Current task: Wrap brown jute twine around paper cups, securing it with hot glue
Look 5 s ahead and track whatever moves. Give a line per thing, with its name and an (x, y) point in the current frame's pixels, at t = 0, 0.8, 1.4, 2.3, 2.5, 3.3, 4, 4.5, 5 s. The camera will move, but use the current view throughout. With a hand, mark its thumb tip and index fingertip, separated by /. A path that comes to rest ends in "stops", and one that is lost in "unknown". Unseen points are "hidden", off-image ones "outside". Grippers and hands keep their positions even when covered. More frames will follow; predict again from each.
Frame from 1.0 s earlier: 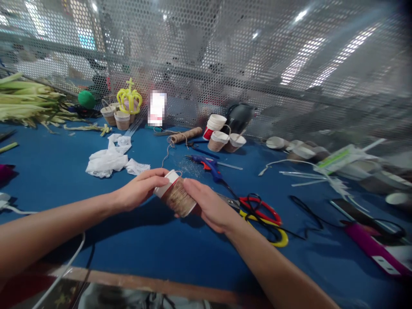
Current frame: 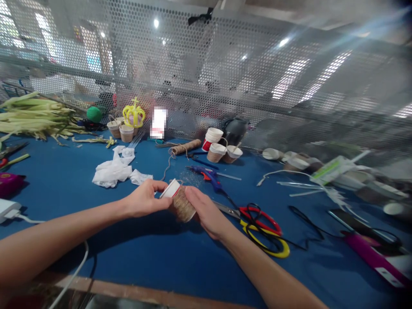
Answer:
twine-wrapped paper cup: (180, 200) (178, 202) (179, 199) (184, 217) (185, 216) (179, 201) stops
blue hot glue gun: (209, 175) (209, 175) (209, 175) (209, 175) (210, 177) (220, 193) (215, 204) stops
left hand: (171, 201)/(175, 202) (173, 203)/(177, 206) (177, 210)/(181, 207) (176, 227)/(181, 229) (177, 227)/(183, 228) (175, 208)/(178, 204) (176, 206)/(181, 197) stops
right hand: (184, 188)/(176, 191) (181, 191)/(176, 192) (178, 202)/(178, 185) (193, 157)/(190, 163) (211, 170)/(211, 170) (210, 206)/(218, 215) (209, 212)/(209, 219) (211, 209)/(212, 215) (211, 210)/(217, 219)

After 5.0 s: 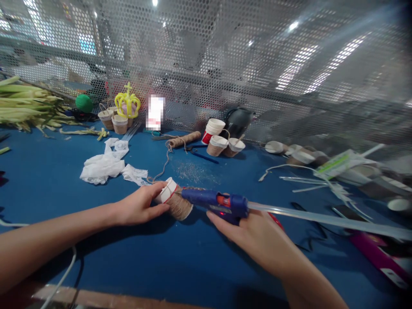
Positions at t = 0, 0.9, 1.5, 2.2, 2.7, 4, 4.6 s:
blue hot glue gun: (218, 203) (217, 205) (219, 198) (220, 197) (221, 199) (214, 214) (222, 199)
right hand: (209, 210)/(216, 221) (209, 212)/(213, 222) (211, 207)/(217, 225) (211, 208)/(225, 225) (210, 210)/(222, 224) (210, 218)/(209, 227) (212, 211)/(228, 232)

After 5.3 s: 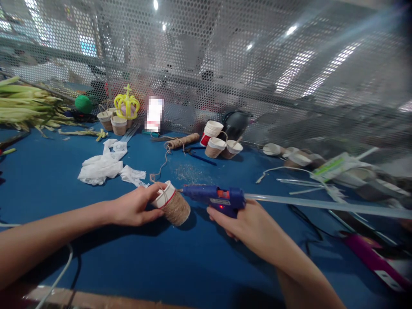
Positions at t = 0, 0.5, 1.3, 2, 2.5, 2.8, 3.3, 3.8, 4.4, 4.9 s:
twine-wrapped paper cup: (173, 203) (173, 203) (173, 204) (172, 204) (173, 204) (173, 204) (174, 204) (176, 206) (181, 213) (182, 215)
blue hot glue gun: (216, 197) (218, 200) (217, 201) (219, 181) (204, 166) (201, 172) stops
brown jute twine strand: (162, 168) (162, 168) (162, 168) (162, 168) (162, 168) (162, 168) (160, 172) (175, 173) (183, 177) (182, 178)
left hand: (163, 214)/(172, 197) (163, 213)/(173, 197) (163, 214)/(173, 196) (164, 213)/(172, 197) (164, 213)/(171, 197) (164, 213)/(170, 198) (165, 213)/(169, 201) (167, 216)/(171, 202) (169, 220)/(175, 206) (168, 222)/(175, 208)
right hand: (207, 208)/(228, 228) (208, 213)/(224, 231) (208, 212)/(224, 229) (209, 195)/(217, 202) (200, 164)/(208, 177) (181, 163)/(186, 171) (169, 179)/(167, 182) (182, 181)/(180, 170) (190, 182)/(192, 175) (189, 187)/(190, 181)

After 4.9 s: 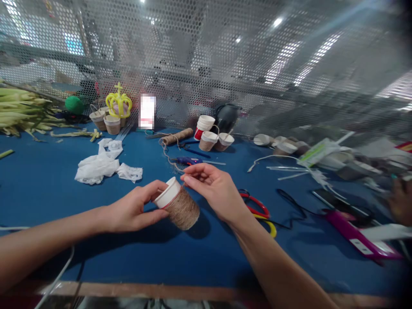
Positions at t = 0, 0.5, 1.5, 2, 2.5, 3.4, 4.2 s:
twine-wrapped paper cup: (179, 204) (180, 205) (169, 193) (168, 197) (168, 195) (170, 201) (177, 221)
brown jute twine strand: (178, 171) (177, 171) (165, 166) (164, 165) (162, 166) (161, 164) (157, 179)
left hand: (166, 212)/(172, 198) (166, 215)/(172, 201) (168, 204)/(170, 190) (169, 203)/(168, 199) (167, 199)/(168, 195) (169, 200)/(169, 200) (170, 220)/(178, 219)
right hand: (183, 178)/(184, 173) (184, 180)/(183, 177) (165, 215)/(166, 174) (165, 204)/(166, 172) (163, 218)/(164, 173) (174, 174)/(165, 169) (144, 164)/(142, 172)

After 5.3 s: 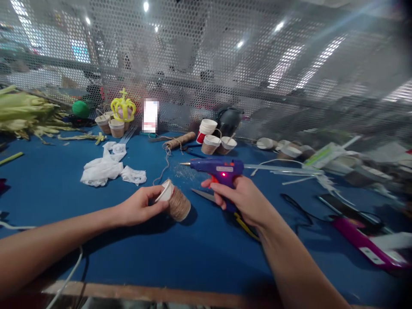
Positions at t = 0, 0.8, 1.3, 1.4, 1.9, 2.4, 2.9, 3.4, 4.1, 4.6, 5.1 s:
blue hot glue gun: (218, 169) (217, 190) (208, 197) (208, 198) (210, 195) (211, 196) (209, 199) (210, 200) (209, 202) (212, 197) (210, 202)
left hand: (169, 203)/(169, 204) (166, 201)/(168, 186) (166, 202)/(169, 186) stops
right hand: (210, 182)/(207, 186) (204, 202)/(222, 217) (200, 208)/(198, 209) (200, 209)/(198, 210) (204, 205)/(207, 215) (203, 206)/(211, 218) (203, 208)/(205, 213) (204, 207)/(211, 219) (205, 213)/(201, 215) (205, 205)/(206, 210) (205, 211)/(205, 216)

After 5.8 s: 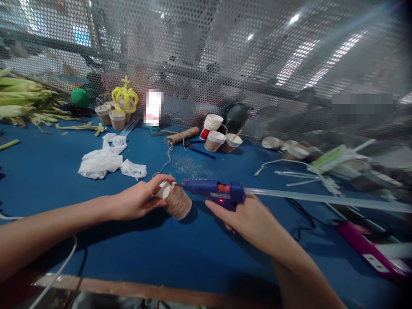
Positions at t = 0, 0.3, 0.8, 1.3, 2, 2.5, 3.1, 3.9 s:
blue hot glue gun: (217, 191) (216, 190) (218, 195) (216, 199) (218, 195) (215, 188) (220, 161) (205, 166)
right hand: (206, 201)/(223, 217) (207, 200)/(220, 214) (207, 205)/(224, 222) (207, 209)/(219, 222) (206, 205)/(223, 221) (204, 198)/(219, 212) (213, 165)/(216, 174) (171, 160)/(168, 184)

